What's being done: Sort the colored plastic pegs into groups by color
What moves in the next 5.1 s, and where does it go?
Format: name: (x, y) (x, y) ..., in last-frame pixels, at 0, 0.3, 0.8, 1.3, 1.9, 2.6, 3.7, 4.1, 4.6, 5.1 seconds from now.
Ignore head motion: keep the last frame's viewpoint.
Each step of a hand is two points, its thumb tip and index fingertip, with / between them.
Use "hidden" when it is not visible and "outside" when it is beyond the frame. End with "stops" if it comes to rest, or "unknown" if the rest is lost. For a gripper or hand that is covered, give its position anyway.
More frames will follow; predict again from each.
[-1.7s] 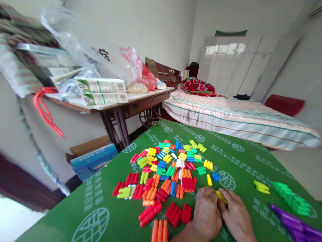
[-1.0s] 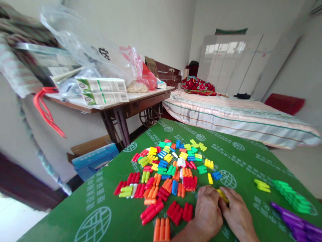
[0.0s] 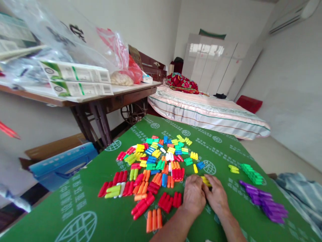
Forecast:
yellow peg block: hidden hidden (199, 182) (198, 185) (199, 183) (202, 187) (204, 189) (204, 187) (202, 186) (204, 188)
left hand: (199, 189)/(205, 185) (198, 187)/(204, 180) (197, 182)/(198, 171) (192, 175)/(194, 169) (197, 186)/(200, 174) (199, 195)/(208, 183) (202, 196)/(207, 185) (203, 193)/(206, 185) (202, 191)/(202, 184) (201, 195)/(206, 186)
right hand: (205, 183)/(204, 176) (205, 183)/(205, 175) (209, 178)/(208, 176) (206, 180)/(206, 177) (210, 181)/(208, 177) (212, 181)/(210, 177) stops

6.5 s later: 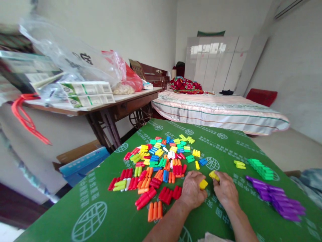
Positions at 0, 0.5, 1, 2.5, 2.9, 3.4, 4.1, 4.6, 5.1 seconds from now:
yellow peg block: (214, 175) (219, 177) (220, 177) (221, 178) (222, 179) (222, 178) stops
left hand: (202, 194)/(207, 180) (207, 195)/(206, 184) (209, 197)/(205, 185) (209, 196)/(204, 185) (211, 195)/(204, 181) (212, 194)/(204, 183) (209, 192)/(206, 182) (210, 196)/(209, 179) (207, 189)/(207, 176)
right hand: (216, 179)/(214, 173) (222, 181)/(219, 174) (223, 182)/(220, 175) (224, 182)/(221, 176) (222, 181)/(222, 176) (222, 180)/(222, 176) (222, 179)/(221, 176) (222, 178)/(221, 175) (222, 179)/(220, 173)

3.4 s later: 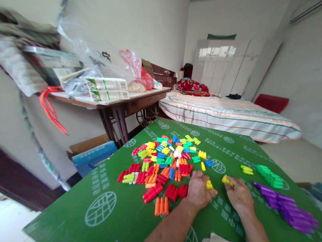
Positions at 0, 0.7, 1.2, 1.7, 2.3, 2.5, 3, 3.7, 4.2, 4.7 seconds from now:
yellow peg block: (227, 181) (228, 180) (229, 180) (227, 178) (227, 178) (227, 177) (229, 177) (226, 176) (221, 180) (219, 180)
yellow peg block: (209, 185) (210, 184) (212, 185) (211, 182) (211, 182) (211, 182) (211, 180) (211, 179) stops
left hand: (218, 195)/(209, 183) (215, 192)/(212, 182) (215, 196)/(215, 180) (212, 190)/(213, 177) (210, 190)/(213, 177) (208, 189)/(213, 177) (207, 187)/(213, 177) (206, 185)/(211, 172) stops
right hand: (228, 183)/(227, 179) (228, 181)/(227, 178) (228, 180)/(226, 177) (228, 182)/(226, 176) (228, 181)/(226, 175) (228, 180)/(226, 174) (234, 183)/(226, 176) (228, 180)/(223, 174) (224, 186)/(216, 175) (223, 186)/(214, 175)

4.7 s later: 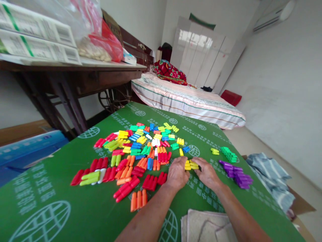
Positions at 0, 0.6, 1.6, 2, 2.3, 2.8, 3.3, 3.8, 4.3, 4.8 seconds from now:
yellow peg block: (194, 165) (193, 163) (191, 162) (195, 163) (198, 161) (199, 156) (201, 152) stops
yellow peg block: (187, 165) (186, 164) (186, 165) hidden hidden hidden hidden (194, 153) stops
left hand: (184, 173)/(188, 159) (183, 170)/(187, 159) (188, 172)/(190, 160) (197, 171)/(196, 159) (201, 167)/(198, 161) (201, 160)/(198, 156) (202, 157)/(199, 153) (198, 158)/(192, 152) (172, 164)/(177, 157) (182, 158)/(183, 153)
right hand: (197, 170)/(189, 162) (196, 168)/(191, 163) (200, 161)/(197, 156) (203, 158)/(201, 155) (206, 157)/(204, 156) (206, 159)/(205, 157) stops

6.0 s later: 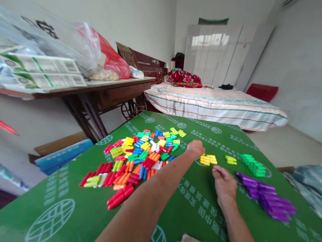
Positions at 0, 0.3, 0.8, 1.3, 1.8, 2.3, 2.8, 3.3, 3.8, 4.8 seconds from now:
yellow peg block: (162, 143) (162, 143) hidden hidden hidden (213, 152) (211, 153) stops
white peg block: (155, 147) (155, 147) (155, 147) (155, 147) (155, 147) (155, 147) (155, 147) hidden hidden (210, 182)
left hand: (206, 149)/(200, 148) (205, 151)/(200, 151) (169, 142)/(167, 139) (165, 145)/(164, 139) (219, 149)/(212, 144) (221, 154)/(213, 146) (214, 154)/(213, 149) (192, 146)/(190, 143) (159, 154)/(157, 150) (207, 188)/(210, 183)
right hand: (214, 169)/(213, 167) (214, 169)/(213, 168) (213, 169)/(213, 168) (213, 168)/(212, 166) (213, 168)/(211, 166) (213, 167)/(211, 165) (213, 168)/(211, 166) (213, 169)/(212, 168) (213, 171)/(213, 169) (252, 169)/(240, 168)

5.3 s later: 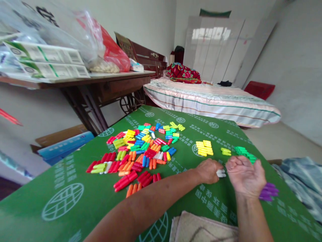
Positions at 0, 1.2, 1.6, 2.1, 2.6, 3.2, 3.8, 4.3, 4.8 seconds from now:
white peg block: (158, 155) (158, 155) (158, 155) (162, 157) (163, 158) (194, 180) (228, 188) (235, 190) hidden
left hand: (218, 178)/(220, 178) (147, 158)/(152, 156) (161, 158)/(155, 159) (163, 160)/(158, 159) (163, 163)/(158, 159) (193, 180)/(191, 180) (227, 196)/(221, 187) (234, 199)/(226, 190) (172, 159)/(172, 152)
right hand: (260, 161)/(243, 159) (222, 164)/(212, 161) (222, 164)/(212, 161) (239, 162)/(226, 159) (259, 164)/(242, 158) (264, 163)/(246, 157) (269, 165)/(249, 158) (265, 165)/(246, 159) (226, 164)/(214, 160)

